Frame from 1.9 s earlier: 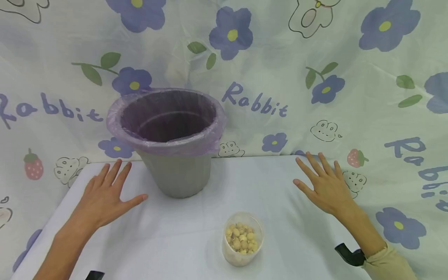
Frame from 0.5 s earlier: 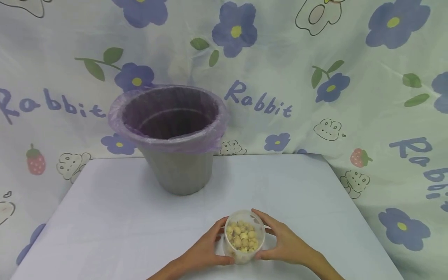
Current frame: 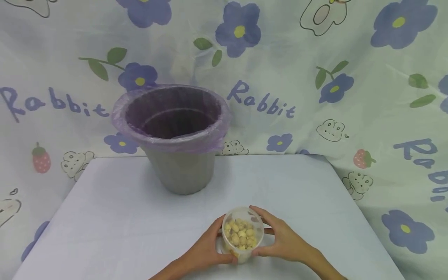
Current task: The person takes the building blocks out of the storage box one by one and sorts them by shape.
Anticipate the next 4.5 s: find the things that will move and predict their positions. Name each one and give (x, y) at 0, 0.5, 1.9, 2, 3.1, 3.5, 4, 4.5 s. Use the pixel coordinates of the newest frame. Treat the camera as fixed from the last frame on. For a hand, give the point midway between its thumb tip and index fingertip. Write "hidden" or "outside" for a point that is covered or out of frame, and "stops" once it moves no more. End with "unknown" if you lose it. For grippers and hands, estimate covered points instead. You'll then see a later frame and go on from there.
clear plastic jar: (242, 236) (233, 216) (237, 201) (237, 201) (239, 205) (237, 202) stops
round clear plastic lid: (243, 228) (235, 207) (240, 193) (241, 193) (243, 197) (241, 192) stops
yellow popcorn: (241, 235) (231, 216) (234, 204) (234, 204) (237, 209) (236, 204) stops
left hand: (227, 235) (220, 218) (229, 202) (229, 202) (231, 207) (230, 203) stops
right hand: (243, 229) (236, 209) (234, 195) (233, 195) (237, 198) (243, 191) (237, 195) (240, 195)

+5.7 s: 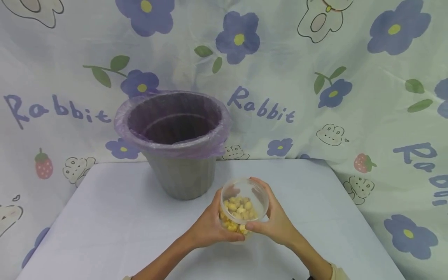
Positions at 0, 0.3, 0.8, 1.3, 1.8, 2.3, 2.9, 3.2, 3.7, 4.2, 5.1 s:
clear plastic jar: (240, 208) (241, 214) (241, 208) (237, 218) (216, 213) (200, 208) (190, 204) (182, 200) (176, 200) (172, 199) (101, 137)
round clear plastic lid: (245, 201) (246, 203) (247, 200) (257, 195) (267, 195) (261, 215) stops
yellow popcorn: (238, 213) (239, 217) (239, 211) (235, 220) (215, 216) (198, 211) (188, 206) (182, 202) (175, 203) (171, 202) (99, 146)
left hand: (231, 211) (232, 214) (233, 210) (228, 215) (207, 212) (191, 207) (180, 202) (172, 199) (166, 200) (162, 200) (90, 144)
right hand: (240, 200) (244, 201) (241, 201) (252, 192) (261, 194) (255, 211) (256, 219) (255, 204) (252, 143) (229, 104) (211, 107)

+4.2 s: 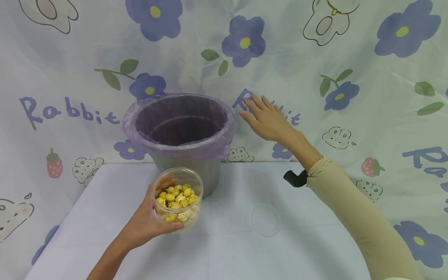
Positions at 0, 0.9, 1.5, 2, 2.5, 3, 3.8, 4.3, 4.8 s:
clear plastic jar: (177, 199) (111, 137) (128, 92) (142, 91) (146, 96) (150, 98) (155, 103) stops
yellow popcorn: (176, 202) (108, 145) (118, 100) (136, 96) (145, 100) (148, 107) (156, 113) (165, 110) (165, 109)
left hand: (167, 199) (101, 144) (110, 94) (129, 90) (137, 96) (143, 101) (149, 99) (152, 101) (152, 103)
right hand: (235, 106) (217, 109) (216, 109) unknown

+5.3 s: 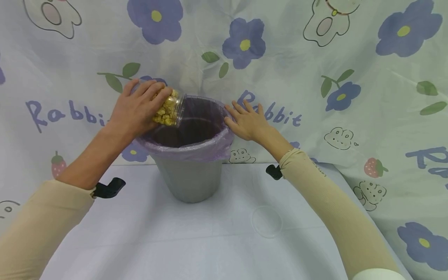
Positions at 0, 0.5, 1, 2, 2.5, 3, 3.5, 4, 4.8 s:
clear plastic jar: (158, 104) (166, 103) (163, 103) (171, 113) (172, 113) (174, 112) (175, 112) (175, 113) (166, 104)
yellow popcorn: (166, 109) (172, 105) (170, 106) (176, 121) (176, 121) (176, 124) (175, 125) (175, 126) hidden
left hand: (155, 106) (158, 105) (157, 105) (164, 113) (165, 113) (167, 109) (165, 112) (164, 113) (160, 103)

